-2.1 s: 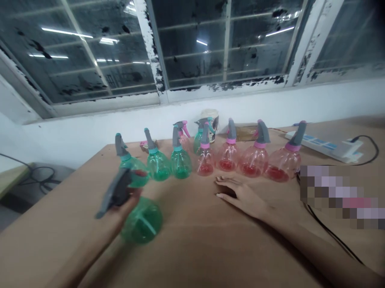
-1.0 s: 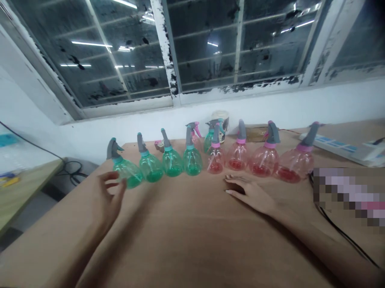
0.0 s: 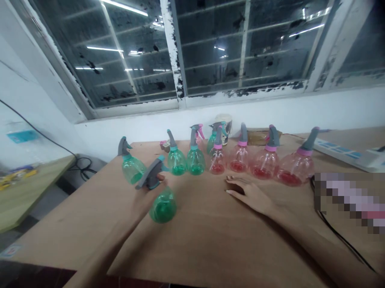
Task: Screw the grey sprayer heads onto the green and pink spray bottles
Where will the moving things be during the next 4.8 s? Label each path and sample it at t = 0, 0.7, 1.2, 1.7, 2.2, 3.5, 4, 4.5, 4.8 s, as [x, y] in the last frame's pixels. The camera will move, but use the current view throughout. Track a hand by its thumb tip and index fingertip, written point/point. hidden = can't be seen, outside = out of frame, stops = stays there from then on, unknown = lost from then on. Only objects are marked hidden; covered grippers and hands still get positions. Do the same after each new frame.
green spray bottle with grey head: [159, 196] [188, 197] [204, 188] [205, 186] stops
left hand: [165, 179]/[162, 181] [202, 181]/[191, 158] [217, 168]/[219, 164] [221, 173]/[223, 163] [218, 171]/[221, 163] stops

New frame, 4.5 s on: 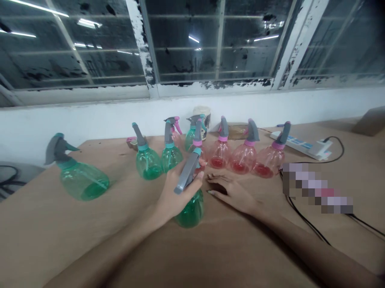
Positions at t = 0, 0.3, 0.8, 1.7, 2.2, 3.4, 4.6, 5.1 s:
green spray bottle with grey head: [189, 199] [189, 199] [187, 203] [189, 201] [189, 201] [189, 203] [186, 207] [188, 205]
left hand: [200, 175]/[203, 166] [201, 175]/[203, 165] [199, 176]/[201, 178] [202, 175]/[204, 165] [201, 176]/[204, 166] [201, 177]/[204, 168] [202, 175]/[200, 184] [203, 178]/[205, 169]

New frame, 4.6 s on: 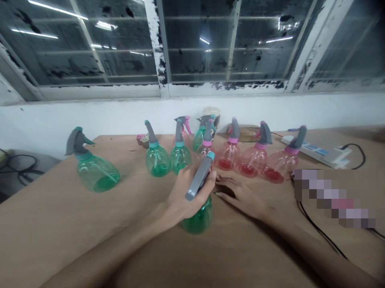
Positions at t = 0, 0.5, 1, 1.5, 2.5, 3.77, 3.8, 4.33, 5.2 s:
green spray bottle with grey head: [197, 205] [199, 203] [199, 202] [198, 203] [199, 202] [201, 201] [202, 201] [163, 196] [129, 155]
left hand: [214, 174]/[211, 183] [214, 177]/[217, 168] [214, 177]/[216, 167] [213, 176]/[214, 179] [214, 176]/[217, 167] [218, 179]/[207, 159] [219, 180]/[206, 158] [172, 185]/[167, 178] [133, 161]/[107, 146]

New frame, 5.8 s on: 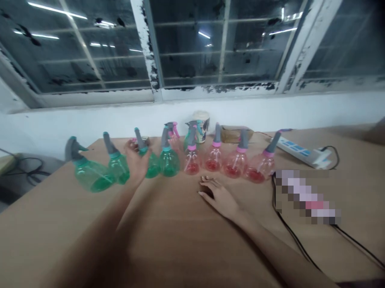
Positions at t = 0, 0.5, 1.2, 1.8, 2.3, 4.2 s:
green spray bottle with grey head: [147, 159] [151, 178] [203, 185] [200, 189] [202, 189] [189, 189]
smartphone with cable: [306, 198] [306, 198] [306, 198] [305, 193] [305, 192] [291, 188]
left hand: [151, 149]/[131, 141] [150, 163]/[138, 158] [202, 173]/[197, 170] [201, 177]/[198, 173] [201, 175]/[198, 171] [196, 177]/[196, 178]
right hand: [201, 194]/[200, 186] [202, 192]/[200, 184] [203, 192]/[200, 183] [293, 215]/[304, 199] [305, 205]/[326, 196] [202, 181]/[201, 178]

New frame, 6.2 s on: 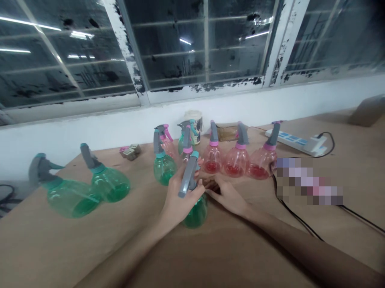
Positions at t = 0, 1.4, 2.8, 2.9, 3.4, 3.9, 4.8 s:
left hand: [202, 182]/[200, 165] [204, 176]/[203, 175] [199, 178]/[202, 166] [199, 177]/[201, 170] [202, 178]/[199, 182] [196, 182]/[198, 177] [197, 183]/[199, 180]

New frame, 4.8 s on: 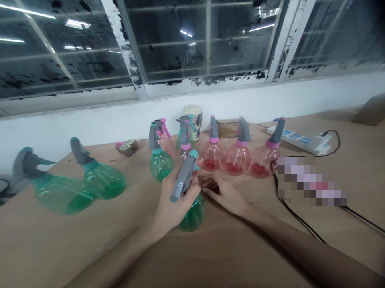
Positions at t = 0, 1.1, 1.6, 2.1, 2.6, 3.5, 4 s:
green spray bottle with grey head: [189, 203] [189, 203] [189, 204] [189, 204] [187, 206] [173, 216] [129, 181]
left hand: [194, 181]/[196, 179] [197, 179]/[197, 177] [193, 182]/[196, 181] [195, 181]/[200, 171] [201, 179]/[198, 180] [178, 203]/[179, 194] [132, 167]/[127, 163]

